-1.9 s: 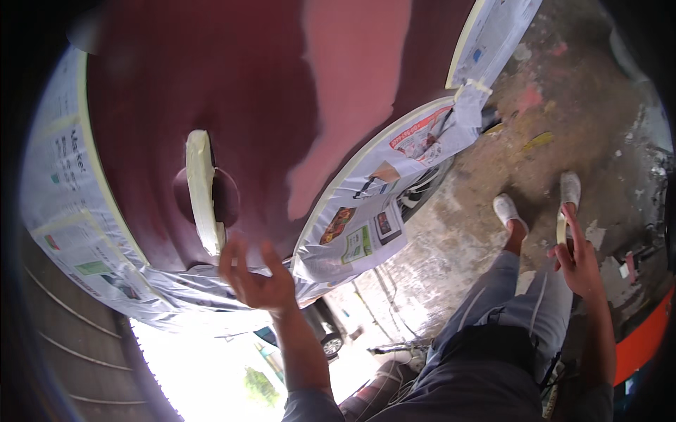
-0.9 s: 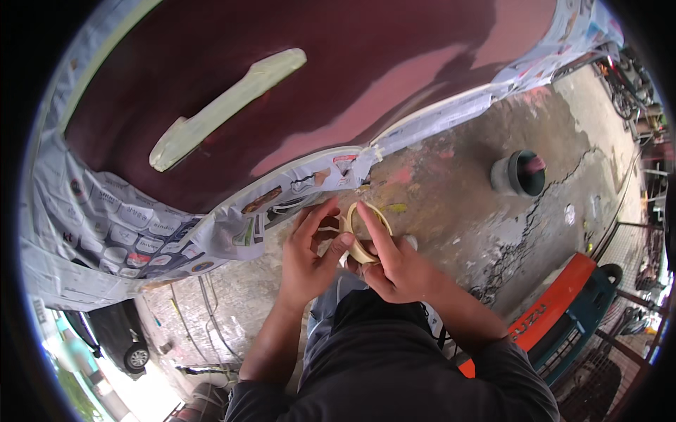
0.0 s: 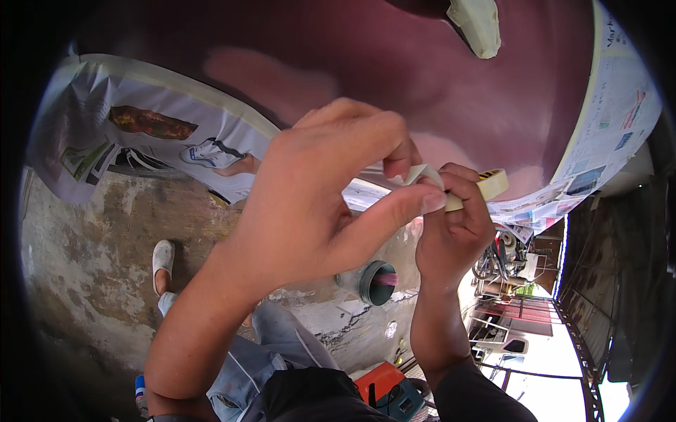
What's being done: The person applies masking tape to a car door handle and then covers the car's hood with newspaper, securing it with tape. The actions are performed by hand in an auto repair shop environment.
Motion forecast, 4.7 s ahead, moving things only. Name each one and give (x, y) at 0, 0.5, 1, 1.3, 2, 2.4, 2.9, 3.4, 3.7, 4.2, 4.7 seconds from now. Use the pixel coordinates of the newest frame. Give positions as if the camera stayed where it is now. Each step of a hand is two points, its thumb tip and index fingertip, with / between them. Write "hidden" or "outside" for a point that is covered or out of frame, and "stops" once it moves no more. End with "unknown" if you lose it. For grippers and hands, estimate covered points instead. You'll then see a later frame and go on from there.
roll of masking tape: (477, 189) (520, 153) (424, 149) (448, 142) (439, 128) (444, 121) (452, 118) (451, 117) (456, 110) (496, 123) (505, 107)
strip of masking tape: (423, 175) (465, 61) (470, 80) (454, 62) (451, 52) (453, 44) (453, 41) (452, 46) (442, 45) (446, 49) (429, 51)
left hand: (417, 203)/(384, 174) (456, 17)/(424, 7) (461, 49)/(430, 19) (430, 32)/(402, 6) (461, 27)/(431, 1) (450, 2)/outside outside (432, 13)/outside (422, 5)/outside (421, 63)/outside (410, 64)/(382, 47)
right hand: (417, 182)/(429, 181) (469, 104)/(483, 86) (483, 115)/(439, 99) (489, 93)/(474, 96) (473, 80)/(469, 85) (468, 67)/(475, 76) (481, 69)/(482, 74) (479, 68)/(474, 72) (467, 65)/(471, 67) (465, 83)/(477, 71) (456, 70)/(476, 66)

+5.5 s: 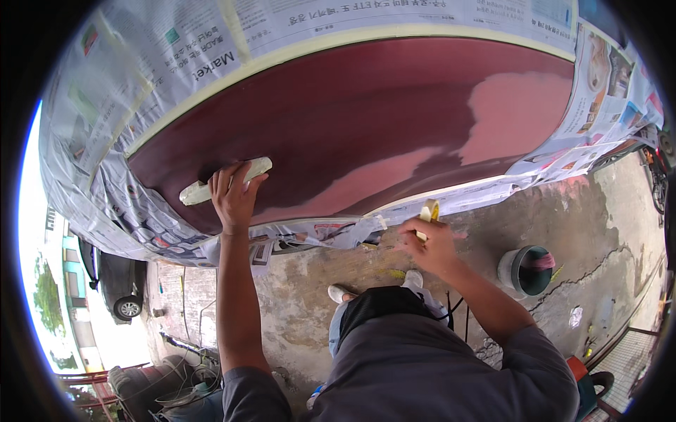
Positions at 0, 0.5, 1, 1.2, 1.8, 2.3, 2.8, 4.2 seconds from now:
roll of masking tape: (428, 216) (461, 229) (463, 263) (456, 279) (420, 361) (450, 367) hidden (577, 370)
left hand: (269, 176)/(249, 162) (260, 170)/(247, 165) (236, 182)/(236, 167) (241, 177)/(238, 164) (271, 155)/(256, 149) (267, 146)/(264, 144) (345, 254)/(347, 246) (578, 279)/(577, 273)
right hand: (406, 233)/(403, 231) (442, 242)/(438, 239) (441, 277)/(440, 270) (428, 293)/(429, 285) (398, 360)/(399, 353) (432, 364)/(433, 358) (424, 408)/(433, 396) (582, 360)/(581, 360)

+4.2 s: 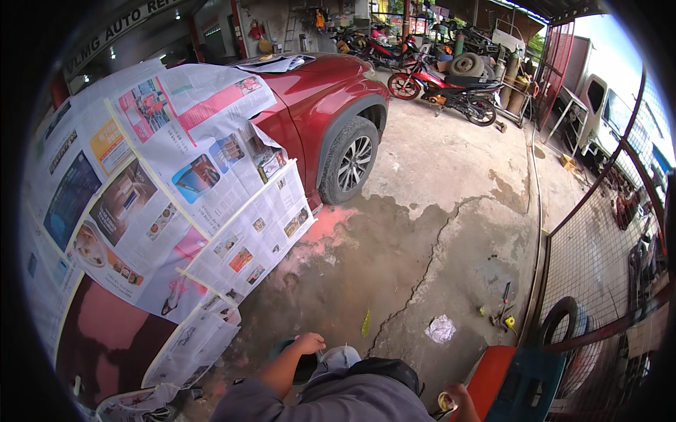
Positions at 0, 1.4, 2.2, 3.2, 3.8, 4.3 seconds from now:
roll of masking tape: (448, 401) (269, 50) (279, 19) (275, 54) (286, 24) (326, 17)
newspaper sheet: (275, 63) (265, 51) (269, 29) (263, 67) (277, 48) (294, 13)
left hand: (324, 346)/(322, 340) (299, 82)/(294, 75) (288, 44)/(262, 51) (269, 80)/(261, 87) (279, 70)/(270, 75) (266, 20)/(275, 10)
right hand: (445, 388)/(444, 389) (264, 68)/(260, 62) (270, 23)/(268, 27) (266, 68)/(263, 65) (274, 27)/(271, 30) (315, 11)/(314, 9)

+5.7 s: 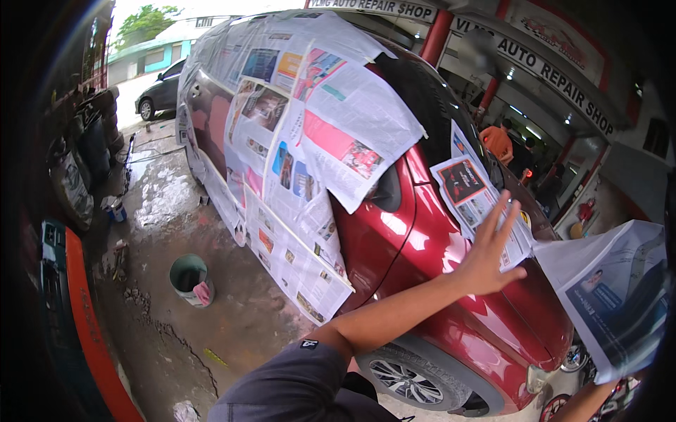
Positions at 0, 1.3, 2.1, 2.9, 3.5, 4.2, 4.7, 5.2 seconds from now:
roll of masking tape: hidden (120, 215) (174, 203) (184, 157) (184, 167) (192, 154) (195, 153) (193, 148)
newspaper sheet: (610, 295) (123, 202) (121, 178) (151, 155) (171, 148) (187, 147) (184, 139) (184, 138)
left hand: (526, 275)/(512, 202) (100, 218)/(96, 214) (103, 154)/(104, 151) (127, 148)/(127, 146) (164, 130)/(165, 129) (180, 128)/(181, 127) (179, 119)/(179, 118) (179, 115)/(180, 115)
right hand: (635, 327)/(648, 318) (107, 230)/(106, 222) (163, 210)/(164, 209) (178, 159)/(180, 159) (184, 166)/(185, 167) (197, 153)/(197, 153) (199, 152)/(200, 152) (197, 147)/(198, 147)

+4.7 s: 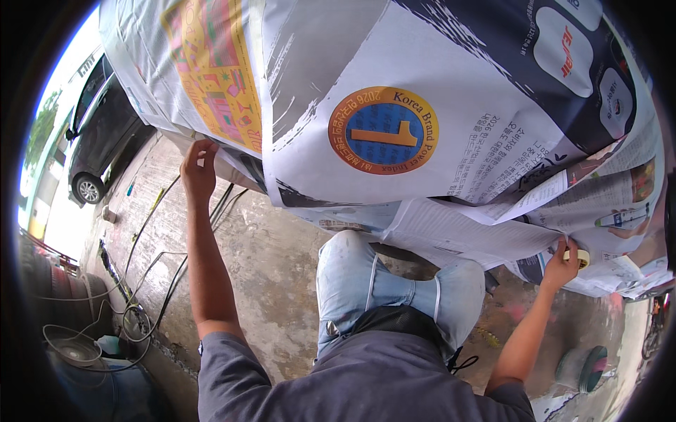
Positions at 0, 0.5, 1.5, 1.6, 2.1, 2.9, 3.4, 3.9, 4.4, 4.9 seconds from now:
roll of masking tape: (578, 258) (580, 256) (351, 250) (350, 245) (382, 242) (420, 238) (527, 265) (528, 257) (542, 239) (552, 237)
newspaper sheet: (401, 224) (408, 218) (285, 205) (285, 205) (285, 205) (294, 198) (478, 237) (478, 237) (505, 260) (508, 260)
strip of masking tape: hidden hidden hidden hidden (219, 191) (222, 131) hidden hidden hidden hidden
left hand: (214, 146)/(211, 145) (196, 135)/(195, 131) (334, 243)/(337, 232) (333, 240)/(333, 237) (217, 193)/(216, 200) (215, 124)/(191, 122) (406, 268)/(412, 253) (518, 252)/(519, 242) (554, 216)/(549, 208) (565, 209)/(566, 200)
right hand: (562, 240)/(567, 240) (562, 235)/(566, 235) (361, 277)/(333, 234) (357, 269)/(332, 227) (356, 236)/(347, 226) (411, 257)/(407, 251) (534, 266)/(532, 251) (512, 268)/(544, 246) (546, 229)/(538, 229) (552, 228)/(548, 233)

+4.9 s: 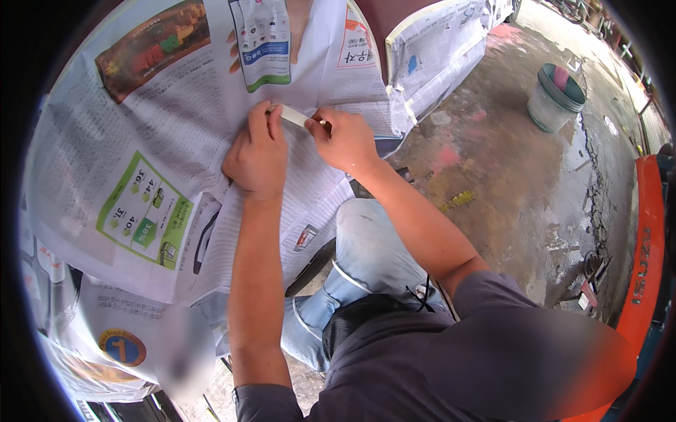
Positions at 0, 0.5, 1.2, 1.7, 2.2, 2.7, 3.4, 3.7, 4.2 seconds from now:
roll of masking tape: (323, 126) (317, 122) (309, 124) (367, 184) (396, 227) (430, 256) (430, 243) (384, 232) (333, 283)
newspaper sheet: (301, 216) (240, 242) (242, 244) (242, 237) (274, 217) (252, 218) (278, 224) stops
left hand: (279, 110)/(265, 108) (291, 116)/(268, 120) (295, 111)/(287, 119) (320, 142)/(316, 135) (378, 234)/(370, 233) (357, 196)/(355, 197) (376, 197)/(380, 192) (378, 244)/(374, 234) (240, 302)/(230, 312)
right hand: (310, 125)/(318, 129) (306, 118)/(312, 121) (305, 121)/(309, 123) (365, 180)/(363, 161) (389, 241)/(383, 227) (415, 260)/(413, 261) (430, 251)/(432, 221) (390, 250)/(383, 208) (335, 305)/(322, 299)

